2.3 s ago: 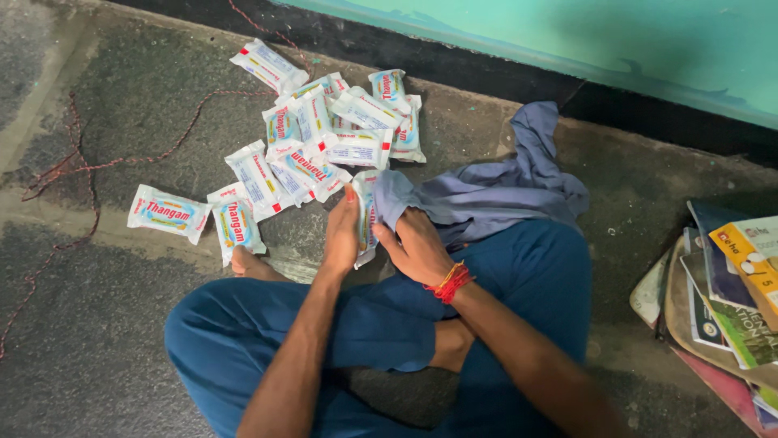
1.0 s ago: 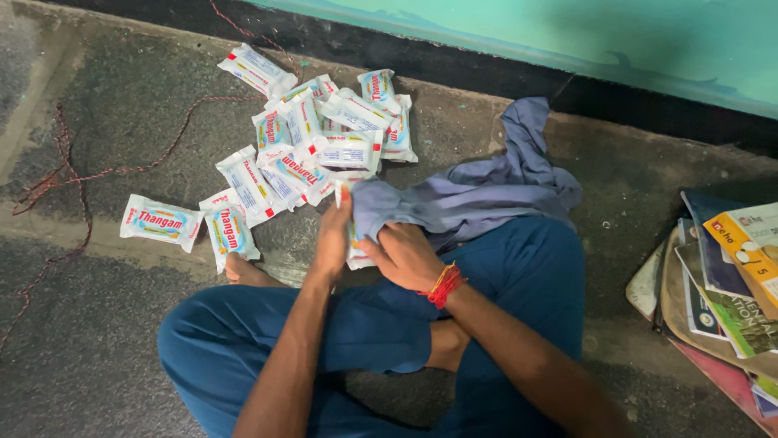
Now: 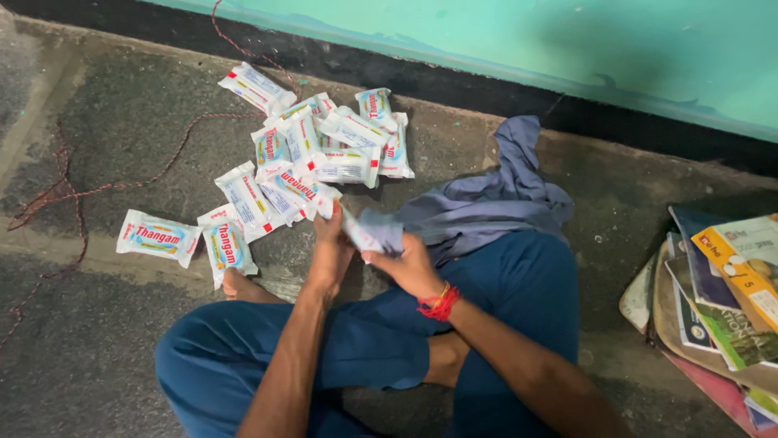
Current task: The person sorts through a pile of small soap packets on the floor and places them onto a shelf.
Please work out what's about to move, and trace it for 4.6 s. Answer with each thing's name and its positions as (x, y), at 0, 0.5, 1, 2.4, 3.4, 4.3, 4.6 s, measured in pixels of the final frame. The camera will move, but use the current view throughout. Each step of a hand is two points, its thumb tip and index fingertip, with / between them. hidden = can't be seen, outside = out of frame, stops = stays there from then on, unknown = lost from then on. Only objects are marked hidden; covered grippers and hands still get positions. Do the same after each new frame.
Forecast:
white Thangam soap packet: (355, 229) (359, 259) (321, 235) (331, 239) (356, 237) (373, 232) (381, 225)
blue-grey cloth: (486, 204) (482, 209) (468, 215) (475, 210) (484, 203) (487, 206) (493, 205)
left hand: (336, 211)/(331, 196) (342, 216)/(376, 220) (286, 215)/(330, 195) (289, 209)/(328, 193) (336, 213)/(365, 222) (362, 219)/(367, 232) (387, 232)/(378, 215)
right hand: (366, 255)/(365, 238) (360, 271)/(358, 242) (345, 311)/(336, 260) (355, 283)/(348, 239) (374, 250)/(369, 236) (376, 237)/(376, 233) (391, 215)/(390, 220)

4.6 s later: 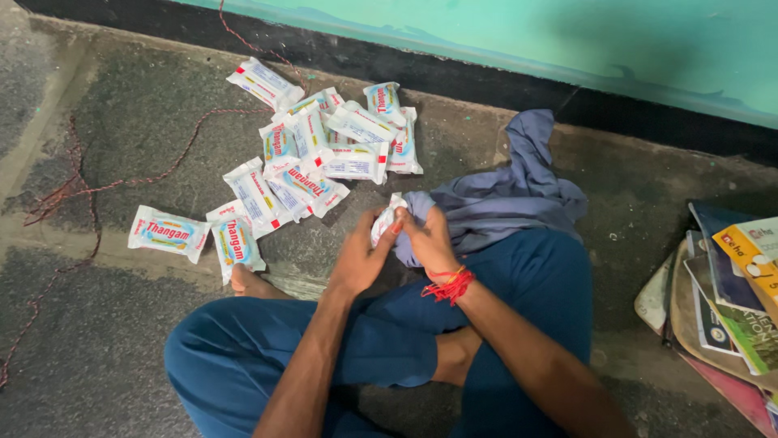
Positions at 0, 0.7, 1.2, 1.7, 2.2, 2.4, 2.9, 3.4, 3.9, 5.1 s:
white Thangam soap packet: (387, 220) (356, 220) (339, 223) (343, 225) (367, 213) (361, 218) (376, 217) (355, 219) (322, 219) (450, 155)
blue-grey cloth: (501, 200) (494, 204) (490, 200) (490, 202) (499, 197) (509, 197) (497, 200) (496, 202) (478, 208) (592, 243)
left hand: (393, 227)/(384, 210) (348, 214)/(361, 205) (321, 211)/(343, 202) (319, 213)/(342, 199) (375, 210)/(379, 199) (361, 204)/(372, 201) (357, 213)/(382, 208) (341, 208)/(362, 201) (289, 209)/(326, 193) (468, 200)/(424, 141)
right hand: (397, 210)/(397, 215) (369, 246)/(375, 239) (354, 263)/(366, 233) (362, 261)/(368, 230) (381, 252)/(389, 245) (395, 227)/(392, 221) (368, 272)/(373, 223) (364, 264)/(374, 217) (354, 289)/(347, 255) (473, 229)/(474, 169)

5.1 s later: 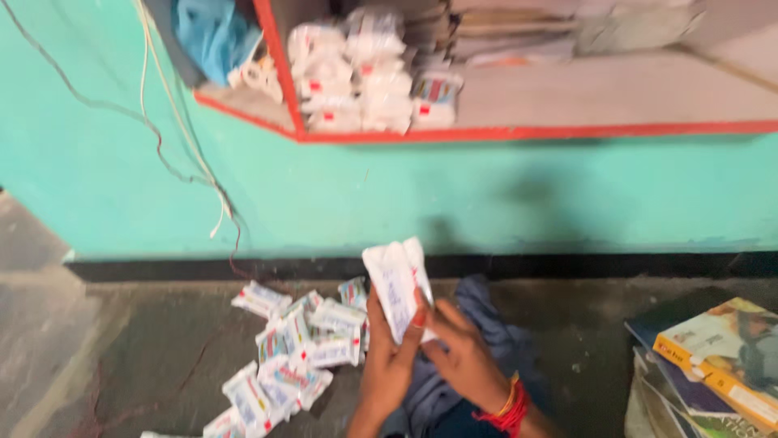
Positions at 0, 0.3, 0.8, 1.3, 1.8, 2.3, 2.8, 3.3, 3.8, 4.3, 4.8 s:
white Thangam soap packet: (400, 288) (466, 139) (483, 87) (479, 69) (480, 75) (476, 74) hidden hidden hidden hidden hidden
blue-grey cloth: (477, 347) (477, 347) (477, 347) (477, 347) (477, 347) (477, 347) (477, 347) (477, 347) (411, 314) (426, 313) (397, 309)
white Thangam soap packet: (224, 427) (224, 427) (224, 427) (224, 427) (224, 427) (224, 427) (209, 379) (227, 368) (232, 354) (286, 325) (327, 340)
left hand: (416, 320)/(382, 281) (476, 196)/(432, 143) (487, 113)/(452, 62) (477, 142)/(456, 84) (431, 221)/(430, 188) (273, 357)/(260, 344) (255, 373)/(225, 363) (250, 373)/(212, 373) (250, 361)/(207, 356) (280, 324)/(296, 319) (334, 340)/(346, 329)
right hand: (426, 344)/(415, 297) (475, 204)/(485, 133) (488, 95)/(491, 66) (483, 92)/(485, 53) (479, 98)/(482, 54) (461, 86)/(500, 51) (363, 336)/(361, 331) (362, 367)/(375, 365) (366, 358)/(359, 341) (381, 324)/(367, 324) (339, 377)/(339, 345)

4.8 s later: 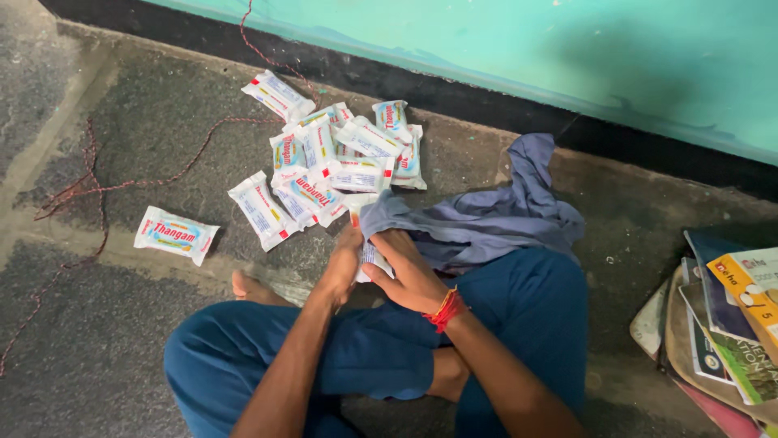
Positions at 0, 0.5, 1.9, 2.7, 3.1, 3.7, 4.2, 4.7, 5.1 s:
white Thangam soap packet: (368, 237) (329, 208) (367, 228) (361, 223) (371, 233) (379, 230) (383, 231) (398, 242) (385, 230)
left hand: (360, 225)/(372, 214) (310, 201)/(344, 192) (355, 214)/(364, 203) (327, 213)/(360, 203) (355, 223)/(370, 213) (372, 229)/(379, 223) (377, 230)/(380, 221) (395, 246)/(394, 229) (376, 229)/(379, 224)
right hand: (367, 269)/(369, 235) (355, 282)/(351, 258) (373, 245)/(374, 213) (359, 276)/(360, 255) (402, 231)/(392, 221) (414, 224)/(403, 217) (398, 233)/(394, 217) (413, 222)/(403, 226) (398, 232)/(395, 222)

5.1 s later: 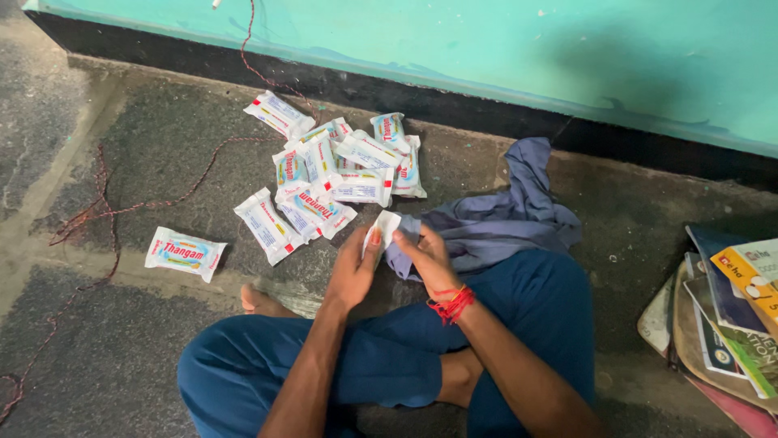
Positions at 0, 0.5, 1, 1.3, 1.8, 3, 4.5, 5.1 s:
white Thangam soap packet: (382, 234) (381, 234) (365, 236) (352, 234) (353, 232) (333, 221) (373, 242) (321, 224)
left hand: (375, 235)/(379, 231) (373, 234)/(378, 228) (354, 233)/(356, 220) (339, 230)/(339, 220) (362, 228)/(356, 219) (354, 229)/(355, 223) (363, 234)/(367, 224) (313, 222)/(324, 210)
right hand: (398, 238)/(394, 228) (386, 248)/(380, 240) (369, 272)/(369, 251) (359, 278)/(378, 253) (365, 270)/(377, 260) (362, 269)/(369, 258) (386, 279)/(389, 215) (390, 263)/(376, 251)

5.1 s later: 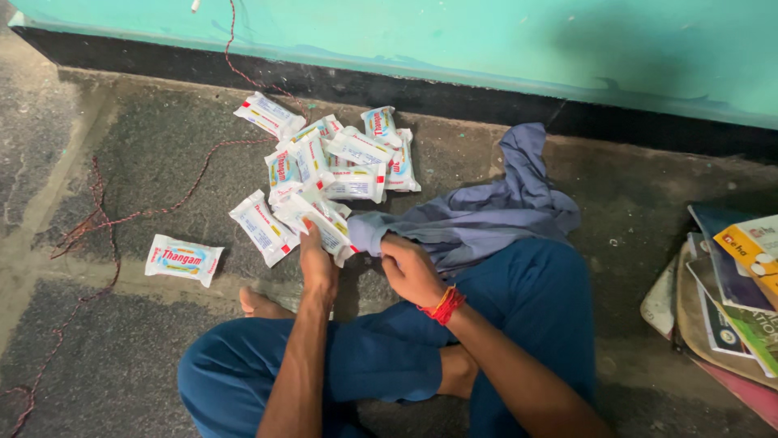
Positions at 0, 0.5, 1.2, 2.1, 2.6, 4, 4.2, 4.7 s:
blue-grey cloth: (484, 215) (478, 217) (494, 215) (486, 214) (485, 210) (479, 219) (478, 215) (467, 221)
white Thangam soap packet: (317, 225) (349, 215) (387, 240) (388, 255) (375, 241) (349, 215) (357, 228) (327, 212)
left hand: (309, 223)/(320, 211) (328, 221)/(360, 213) (383, 247)/(366, 212) (390, 255)/(389, 233) (369, 237)/(378, 225) (349, 217)/(363, 216) (359, 226)/(372, 222) (319, 215)/(345, 211)
right hand: (386, 261)/(371, 250) (359, 273)/(365, 259) (396, 236)/(392, 217) (387, 236)/(382, 225) (374, 245)/(379, 211) (355, 269)/(359, 241) (359, 262)/(364, 232) (345, 292)/(350, 272)

